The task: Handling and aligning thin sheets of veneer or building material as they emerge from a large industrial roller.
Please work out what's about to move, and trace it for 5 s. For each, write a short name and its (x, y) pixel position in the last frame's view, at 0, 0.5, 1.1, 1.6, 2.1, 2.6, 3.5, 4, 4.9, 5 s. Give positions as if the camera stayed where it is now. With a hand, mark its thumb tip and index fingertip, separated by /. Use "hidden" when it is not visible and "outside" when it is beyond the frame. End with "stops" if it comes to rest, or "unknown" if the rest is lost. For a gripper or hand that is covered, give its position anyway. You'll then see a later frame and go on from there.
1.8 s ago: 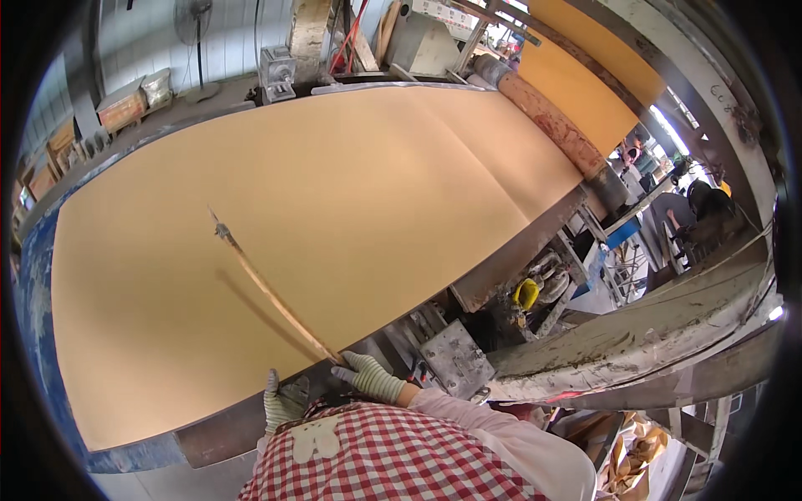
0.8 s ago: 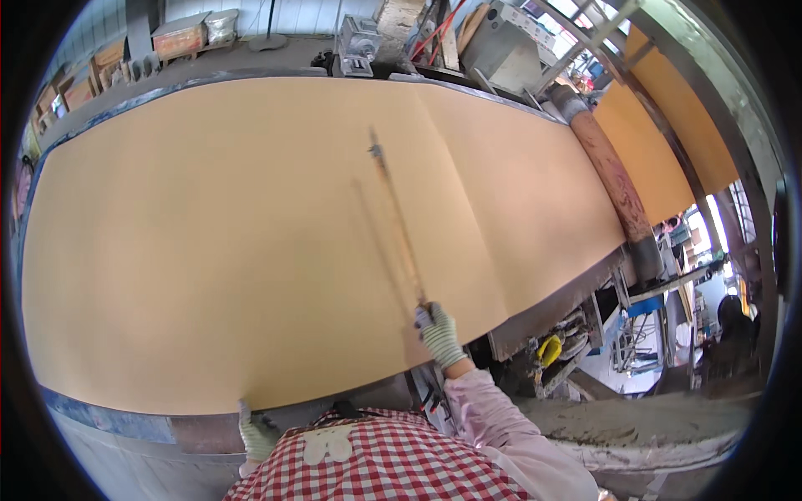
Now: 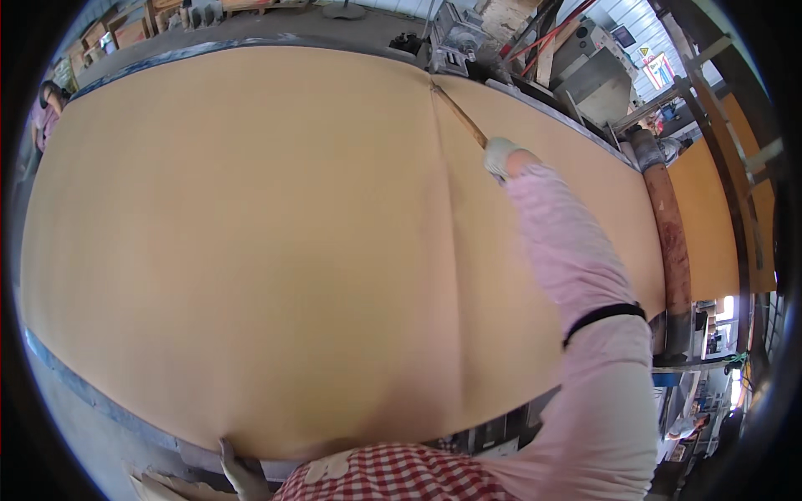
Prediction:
long wooden-handled knife: (462, 116) (451, 490) (523, 359) (402, 284) (363, 344) (407, 369) (485, 320) (532, 169) (444, 490) outside
large tan sheet: (244, 244) (178, 318) hidden hidden hidden hidden hidden hidden hidden hidden
large tan sheet: hidden (516, 385) (454, 370) (338, 374) (393, 329) (486, 352) (346, 336) (314, 240) (204, 287) (182, 298)
left hand: (222, 438)/(234, 427) (151, 377)/(161, 382) (280, 416)/(293, 402) outside/(144, 492) (322, 433)/(338, 415) (290, 405)/(296, 407) (288, 429)/(307, 411) (262, 434)/(276, 420) (147, 364)/(156, 357) (137, 360)/(144, 353)
right hand: (496, 173)/(500, 170) outside (506, 466)/(513, 462) (415, 389)/(424, 383) (397, 447)/(402, 444) (418, 471)/(423, 461) (473, 421)/(473, 420) (539, 227)/(545, 234) outside outside

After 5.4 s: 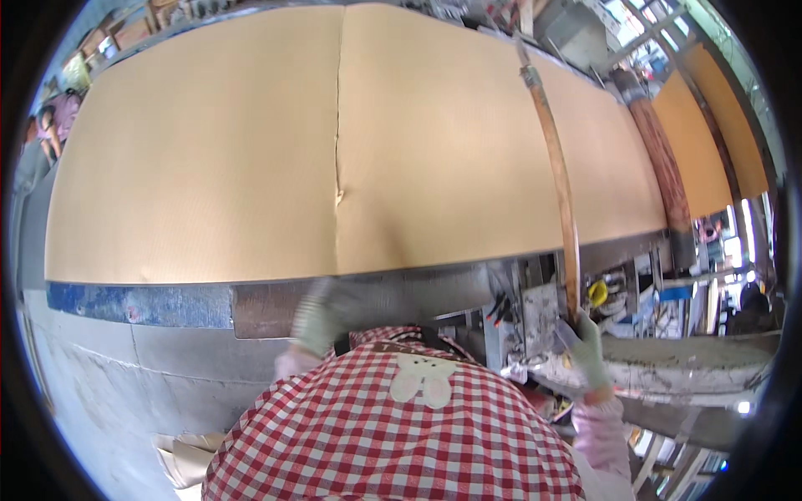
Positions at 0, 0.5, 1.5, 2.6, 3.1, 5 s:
long wooden-handled knife: (559, 175) (432, 150) (397, 153) (437, 173) (507, 86) (438, 152)
large tan sheet: (482, 157) (508, 109) (402, 128) (400, 137) (347, 113) (115, 166)
left hand: (299, 291)/(321, 292) (455, 187)/(440, 174) (179, 270)/(188, 259) (307, 268)/(315, 262) (317, 269)/(326, 262) (441, 162)/(412, 144)
right hand: (553, 322)/(556, 323) (450, 224)/(459, 227) (431, 265)/(440, 265) (466, 269)/(468, 268) (522, 131)/(527, 137) (434, 233)/(443, 238)

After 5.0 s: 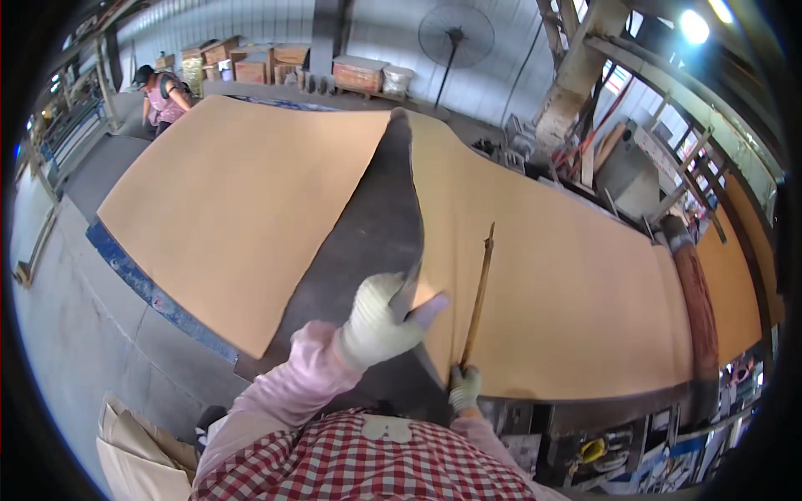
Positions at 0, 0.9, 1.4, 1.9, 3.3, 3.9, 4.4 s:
long wooden-handled knife: (480, 298) (414, 288) (436, 290) (460, 291) (505, 296) (533, 352) (476, 290)
large tan sheet: (533, 276) (483, 283) (464, 280) (442, 271) (327, 256) (284, 229) (284, 229)
large tan sheet: hidden hidden hidden hidden (507, 288) (507, 288) (527, 274)
left hand: (441, 300)/(426, 282) (270, 321)/(285, 318) (317, 337)/(328, 338) (376, 365)/(384, 366) (238, 323)/(251, 324) (299, 337)/(310, 340) (434, 301)/(420, 275)
right hand: (453, 366)/(461, 373) (409, 387)/(420, 391) (432, 393)/(435, 393) (451, 385)/(452, 386) (554, 346)/(556, 347) (533, 471)/(536, 470) (460, 357)/(467, 363)

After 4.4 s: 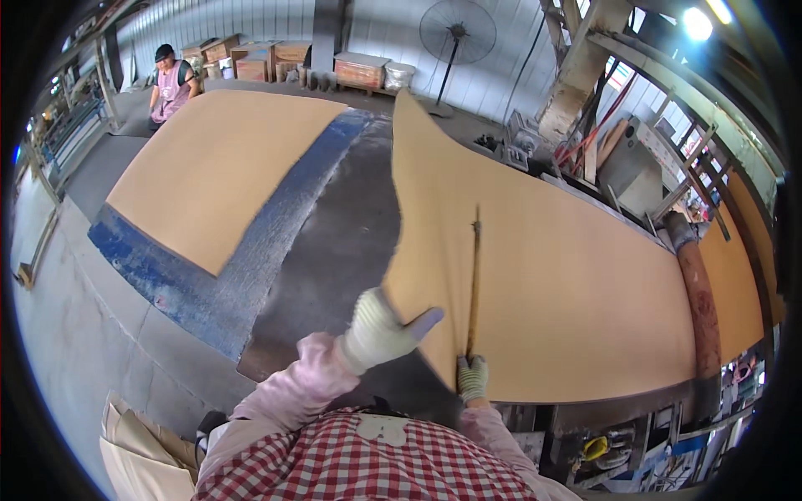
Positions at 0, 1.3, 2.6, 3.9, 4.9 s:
long wooden-handled knife: (475, 286) (428, 296) (563, 237) (525, 397) (436, 263)
large tan sheet: (526, 269) (490, 280) (431, 229) (281, 228) (281, 228)
large tan sheet: hidden hidden hidden (513, 299) (399, 256)
left hand: (432, 299)/(417, 273) (354, 353)/(366, 355) (355, 360)/(368, 369) (291, 346)/(295, 353) (267, 319)/(280, 299)
right hand: (461, 353)/(468, 360) (427, 391)/(431, 390) (567, 279)/(571, 286) outside (430, 369)/(432, 369)

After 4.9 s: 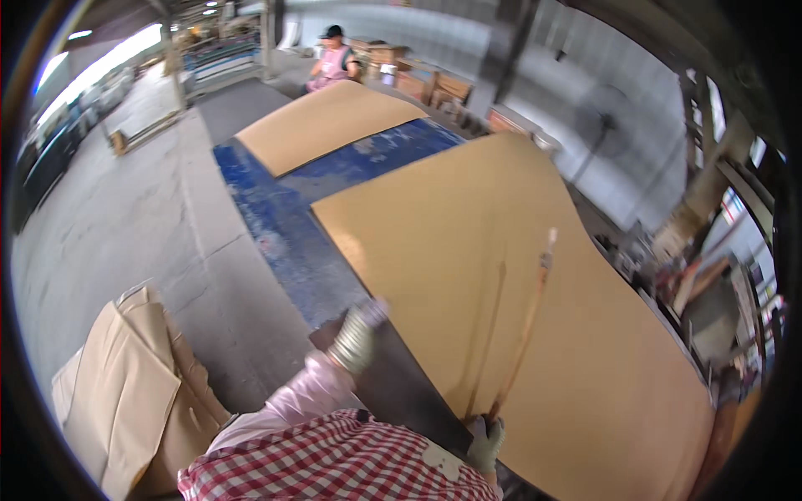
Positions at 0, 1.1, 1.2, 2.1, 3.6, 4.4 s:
long wooden-handled knife: (529, 328) (541, 370) (541, 371) (629, 364) (609, 419) (532, 344)
large tan sheet: (514, 307) (549, 352) (547, 345) (529, 304) (391, 221) (391, 221)
large tan sheet: hidden hidden hidden hidden (573, 369) (527, 311)
left hand: (385, 307)/(400, 297) (408, 357)/(408, 365) (395, 343)/(397, 352) (404, 380)/(409, 392) (419, 385)/(427, 409) (387, 321)/(402, 320)
right hand: (477, 417)/(477, 418) (485, 450)/(487, 448) (486, 449)/(487, 448) (607, 409)/(604, 416) outside (483, 426)/(488, 428)

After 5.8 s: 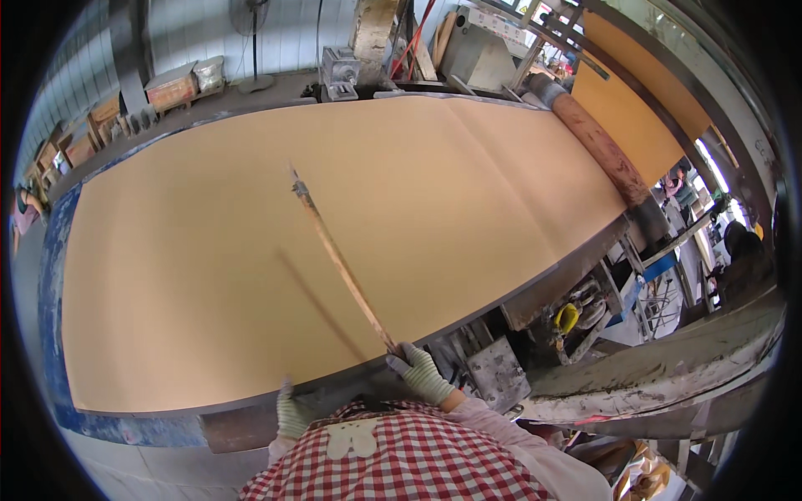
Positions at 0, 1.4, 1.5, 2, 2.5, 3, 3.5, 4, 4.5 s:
long wooden-handled knife: (341, 266) (366, 149) (382, 191) (443, 426) (413, 219) (298, 231) (177, 357) (173, 400) (176, 464)
large tan sheet: (307, 238) (218, 262) (209, 274) (163, 303) (99, 310) (99, 310) (99, 310) hidden hidden
large tan sheet: hidden hidden hidden (382, 251) (359, 230) (263, 254) (331, 234) (347, 250) (326, 239)
left hand: (281, 377)/(303, 372) (232, 404)/(243, 402) (219, 406)/(228, 405) (168, 408)/(174, 412) (254, 343)/(252, 340) (138, 392)/(140, 373) (218, 388)/(228, 376) (263, 373)/(275, 367) (293, 370)/(309, 363)
right hand: (387, 359)/(391, 357) (416, 170)/(421, 171) (444, 214)/(451, 214) (550, 479)/(555, 472) (449, 300)/(459, 299) (356, 313)/(364, 310) (279, 388)/(285, 375) outside (266, 451)/(236, 436)

